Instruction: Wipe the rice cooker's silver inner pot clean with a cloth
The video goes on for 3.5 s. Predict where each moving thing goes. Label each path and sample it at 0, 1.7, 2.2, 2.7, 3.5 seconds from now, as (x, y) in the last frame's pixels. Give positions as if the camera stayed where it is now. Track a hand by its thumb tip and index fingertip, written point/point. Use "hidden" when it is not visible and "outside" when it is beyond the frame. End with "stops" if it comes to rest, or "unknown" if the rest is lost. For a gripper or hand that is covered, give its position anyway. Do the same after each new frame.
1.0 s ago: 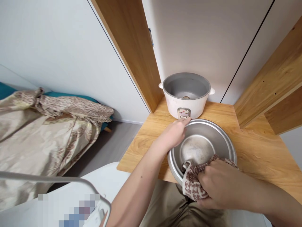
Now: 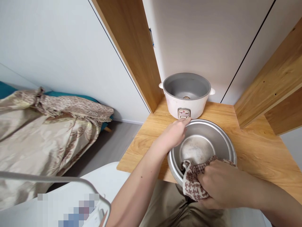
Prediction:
brown and white patterned cloth: (195, 180) (191, 172) (193, 172) (193, 174) (194, 176)
left hand: (183, 128)/(191, 118) (187, 129)/(187, 119) (178, 132)/(185, 119) stops
right hand: (199, 202)/(206, 189) (192, 193)/(199, 186) (199, 195)/(202, 183) (195, 197)/(200, 182) (190, 206)/(198, 184)

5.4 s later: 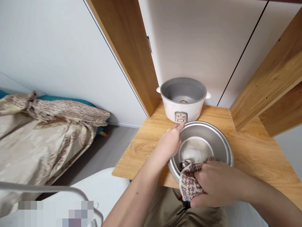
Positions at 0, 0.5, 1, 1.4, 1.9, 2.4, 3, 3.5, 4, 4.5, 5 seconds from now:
brown and white patterned cloth: (192, 180) (192, 180) (193, 181) (191, 181) (187, 177) (186, 177) (187, 178) (187, 178) (187, 179) stops
right hand: (190, 209)/(201, 190) (191, 214)/(199, 189) (191, 214)/(203, 190) (190, 212)/(199, 191) (180, 197)/(194, 188) (180, 199)/(194, 189) (183, 202)/(194, 189) (182, 202)/(197, 189) (183, 203)/(196, 188) (183, 206)/(197, 190) (185, 207)/(196, 191)

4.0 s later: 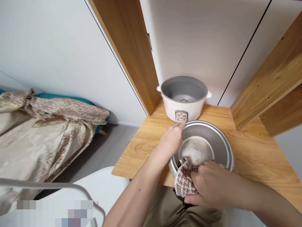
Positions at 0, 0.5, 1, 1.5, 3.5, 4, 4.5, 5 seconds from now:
right hand: (183, 203)/(196, 187) (184, 206)/(197, 190) (186, 207)/(196, 190) (188, 211)/(196, 191) unknown

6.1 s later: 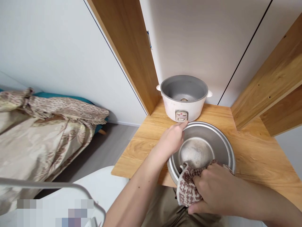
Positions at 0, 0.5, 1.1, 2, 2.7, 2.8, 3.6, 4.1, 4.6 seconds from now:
right hand: (186, 217)/(201, 194) (187, 217)/(199, 192) (185, 219)/(195, 192) (186, 215)/(196, 191) (184, 217)/(195, 192) (184, 216)/(197, 192) (182, 201)/(195, 192) (184, 203)/(198, 192) (187, 209)/(199, 191)

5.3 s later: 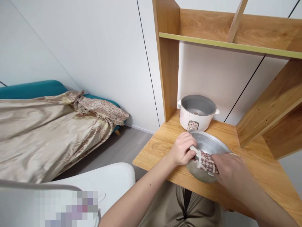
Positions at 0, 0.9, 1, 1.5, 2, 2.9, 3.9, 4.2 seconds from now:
silver inner pot: (209, 156) (204, 153) (205, 151) (208, 148) (210, 145) (211, 152) stops
brown and white patterned cloth: (208, 162) (200, 153) (202, 151) (213, 147) (212, 146) (212, 150) (211, 150) (214, 150)
left hand: (195, 153)/(195, 152) (190, 141)/(189, 145) (199, 143)/(194, 144) (217, 135)/(208, 141) (213, 130)/(204, 139) (215, 132)/(205, 142) stops
right hand: (217, 163)/(215, 169) (212, 149)/(208, 158) (214, 148)/(210, 157) (219, 143)/(216, 149) (221, 142)/(217, 150) (219, 146)/(217, 151) (218, 146)/(215, 150) (221, 148)/(218, 152)

